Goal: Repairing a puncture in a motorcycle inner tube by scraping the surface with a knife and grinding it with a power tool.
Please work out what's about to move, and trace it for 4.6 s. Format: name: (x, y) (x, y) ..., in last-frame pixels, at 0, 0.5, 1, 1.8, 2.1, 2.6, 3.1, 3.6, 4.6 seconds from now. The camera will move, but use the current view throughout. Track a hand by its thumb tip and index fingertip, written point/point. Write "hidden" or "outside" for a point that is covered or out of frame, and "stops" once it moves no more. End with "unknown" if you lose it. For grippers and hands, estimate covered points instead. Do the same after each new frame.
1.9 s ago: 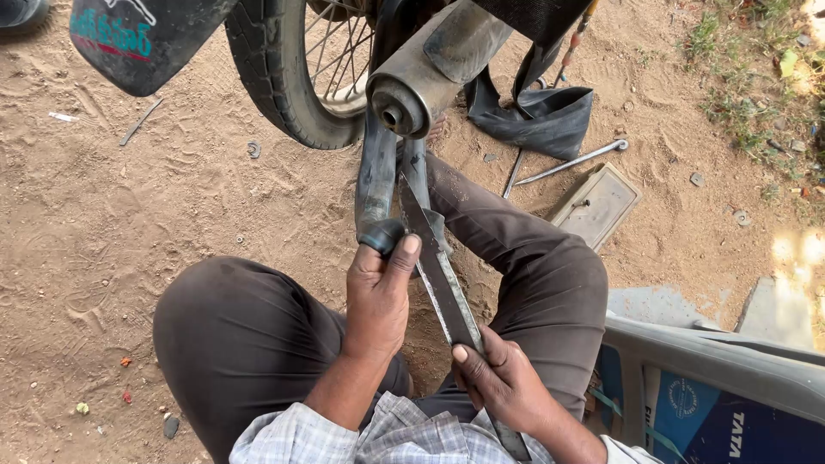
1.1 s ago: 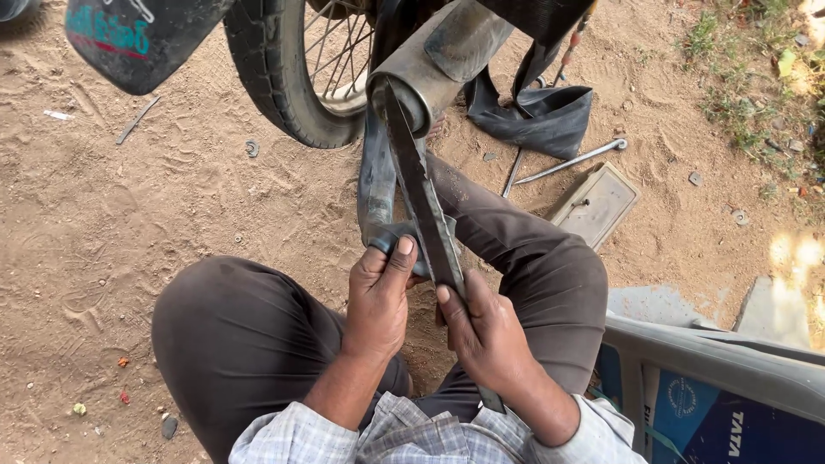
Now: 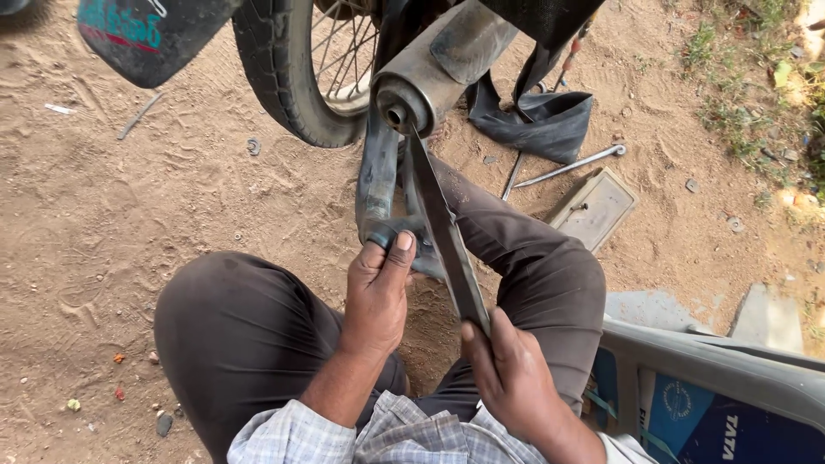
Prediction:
long steel knife: (460, 277) (433, 232) (455, 304) (435, 245) (455, 295) (487, 263) (466, 262) (480, 254) (581, 251)
grey rubber inner tube with round patch: (402, 231) (399, 232) (397, 231) (397, 234) (398, 233) (403, 234) (406, 234) (411, 227) (505, 244)
left hand: (404, 239)/(419, 236) (407, 244)/(423, 248) (401, 242)/(420, 239) (408, 246)/(425, 248) (406, 249)/(421, 244) (412, 270)/(415, 257) (409, 278)/(405, 274) (392, 258)/(409, 253) (488, 271)/(500, 197)
right hand: (464, 332)/(480, 338) (437, 285)/(450, 292) (458, 346)/(472, 344) (438, 292)/(450, 295) (457, 337)/(474, 340) (481, 310)/(485, 326) (465, 297)/(449, 291) (473, 293)/(455, 291) (544, 266)/(548, 250)

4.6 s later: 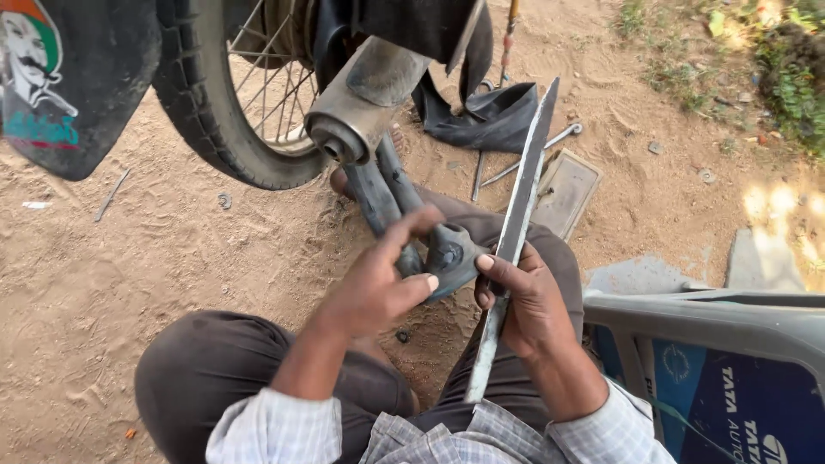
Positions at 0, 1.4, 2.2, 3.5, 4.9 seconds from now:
long steel knife: (513, 238) (514, 288) (498, 305) (516, 276) (528, 303)
grey rubber inner tube with round patch: (441, 247) (476, 311) (480, 326) (481, 294) (511, 317)
left hand: (426, 277)/(424, 206) (493, 354)/(500, 337) (495, 367)/(500, 356) (482, 314)/(504, 304) (476, 296)/(496, 316)
right hand: (482, 260)/(486, 244) (533, 336)/(533, 278) (522, 349)/(518, 289) (516, 314)/(533, 260) (550, 345)/(546, 285)

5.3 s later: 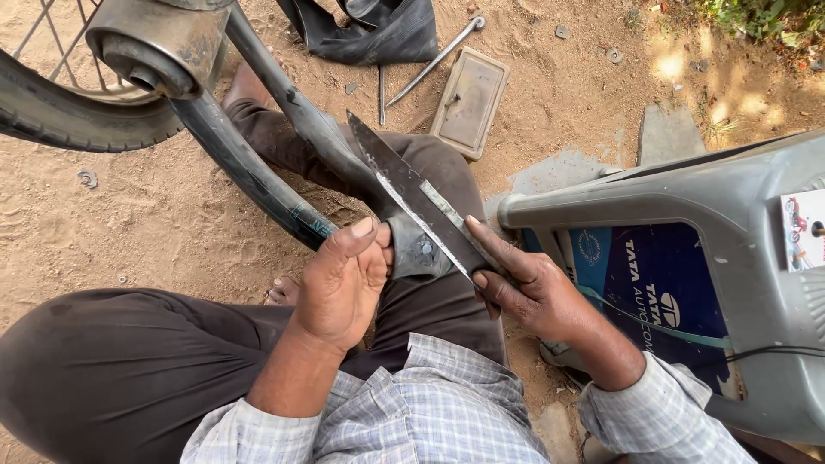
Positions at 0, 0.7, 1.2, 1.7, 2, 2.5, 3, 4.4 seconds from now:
long steel knife: (451, 232) (478, 270) (491, 290) (443, 232) (452, 244) (480, 284) (498, 316) (447, 238)
left hand: (361, 222)/(396, 230) (352, 225)/(416, 225) (374, 228)/(413, 227) (379, 237)/(431, 236) (373, 245)/(427, 240) (370, 242)/(422, 237) (356, 238)/(417, 226) (366, 243)/(371, 283)
right hand: (477, 279)/(469, 219) (502, 310)/(494, 248) (511, 327)/(502, 269) (466, 276)/(459, 214) (478, 293)/(471, 228) (500, 328)/(495, 267) (516, 353)/(508, 292) (474, 288)/(468, 224)

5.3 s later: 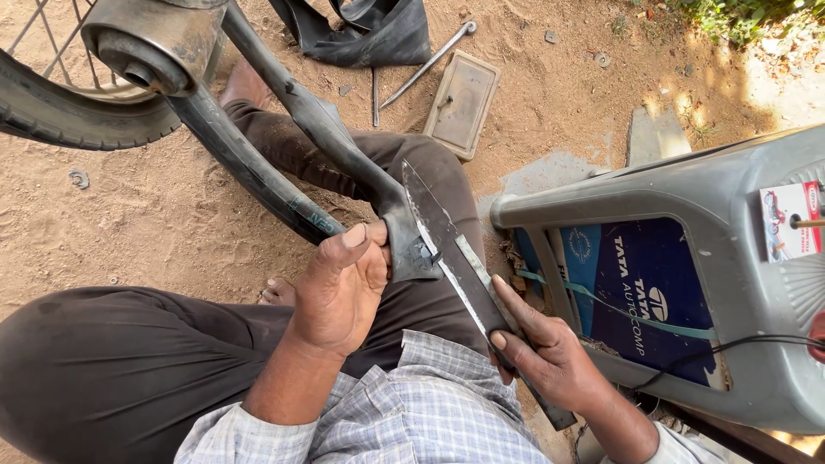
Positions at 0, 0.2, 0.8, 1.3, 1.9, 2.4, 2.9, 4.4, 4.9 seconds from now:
long steel knife: (478, 294) (486, 307) (456, 256) (452, 211) (462, 246) (475, 283) (463, 298) (442, 230) (469, 296)
grey rubber inner tube with round patch: (406, 240) (407, 240) (400, 217) (412, 222) (418, 229) (416, 230) (396, 226) stops
left hand: (354, 234)/(398, 248) (349, 235)/(386, 254) (406, 231)/(428, 228) (399, 242)/(413, 254) (394, 244)/(412, 247) (384, 240)/(402, 239) (438, 242)/(431, 218) (424, 252)/(430, 235) (419, 248)/(427, 229)
right hand: (497, 338)/(495, 277) (504, 349)/(501, 287) (465, 293)/(471, 236) (458, 255)/(470, 196) (473, 291)/(482, 231) (488, 326)/(495, 270) (479, 338)/(479, 280) (453, 280)/(459, 214) (483, 349)/(490, 287)

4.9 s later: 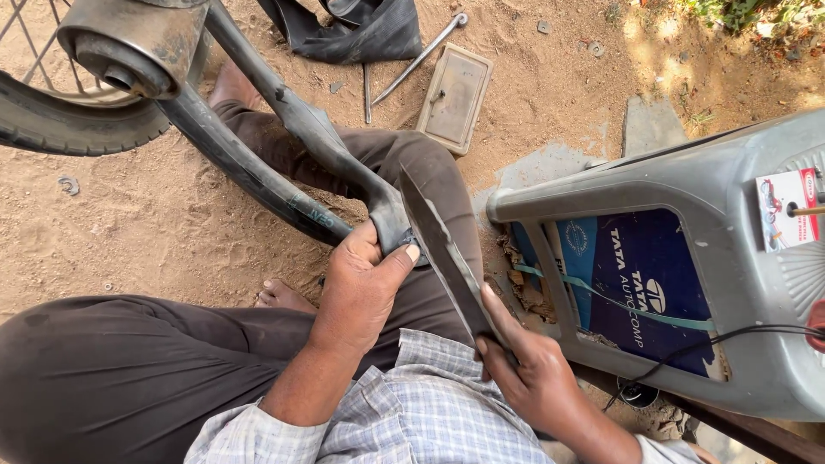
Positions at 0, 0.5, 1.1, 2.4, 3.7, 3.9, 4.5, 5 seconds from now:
long steel knife: (467, 294) (441, 231) (452, 274) (442, 228) (453, 253) (452, 281) (464, 234) (513, 175)
grey rubber inner tube with round patch: (393, 226) (399, 226) (390, 225) (400, 223) (401, 227) (388, 226) (399, 223) (331, 231)
left hand: (416, 247)/(423, 228) (418, 250)/(418, 243) (413, 247)/(417, 232) (418, 249)/(422, 232) (403, 253)/(423, 239) (391, 245)/(417, 234) (378, 243)/(394, 243) (308, 243)/(339, 229)
right hand: (482, 346)/(488, 284) (451, 279)/(459, 213) (468, 324)/(472, 260) (450, 281)/(458, 215) (459, 292)/(466, 229) (463, 318)/(464, 254) (470, 275)/(486, 213) (512, 169)/(512, 171)

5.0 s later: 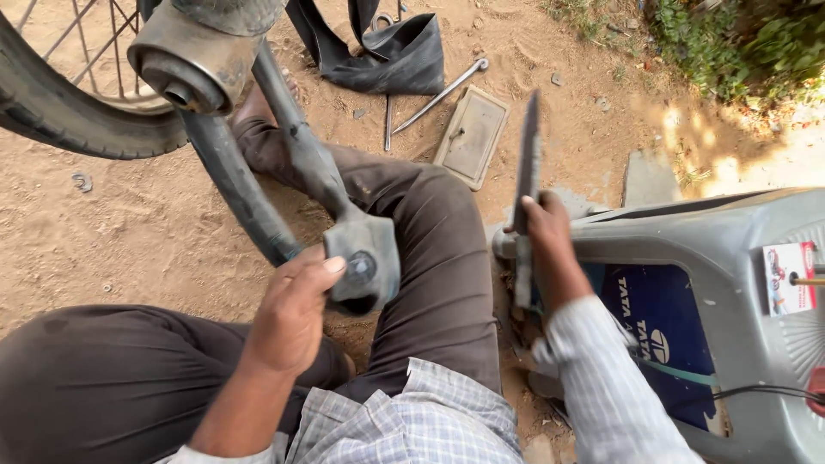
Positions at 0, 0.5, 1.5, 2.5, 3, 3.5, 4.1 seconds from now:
long steel knife: (527, 204) (493, 152) (499, 169) stops
grey rubber inner tube with round patch: (356, 251) (325, 257) (263, 280) (155, 219) (43, 232) outside outside
left hand: (333, 262)/(364, 249) (302, 263)/(313, 290) (214, 321)/(305, 313) (72, 225)/(148, 193) outside outside outside
right hand: (525, 196)/(524, 198) (497, 158)/(500, 152) (253, 265)/(295, 267) (252, 312)/(239, 246) (388, 211)/(390, 177) (315, 207)/(309, 194) (285, 173)/(290, 136)

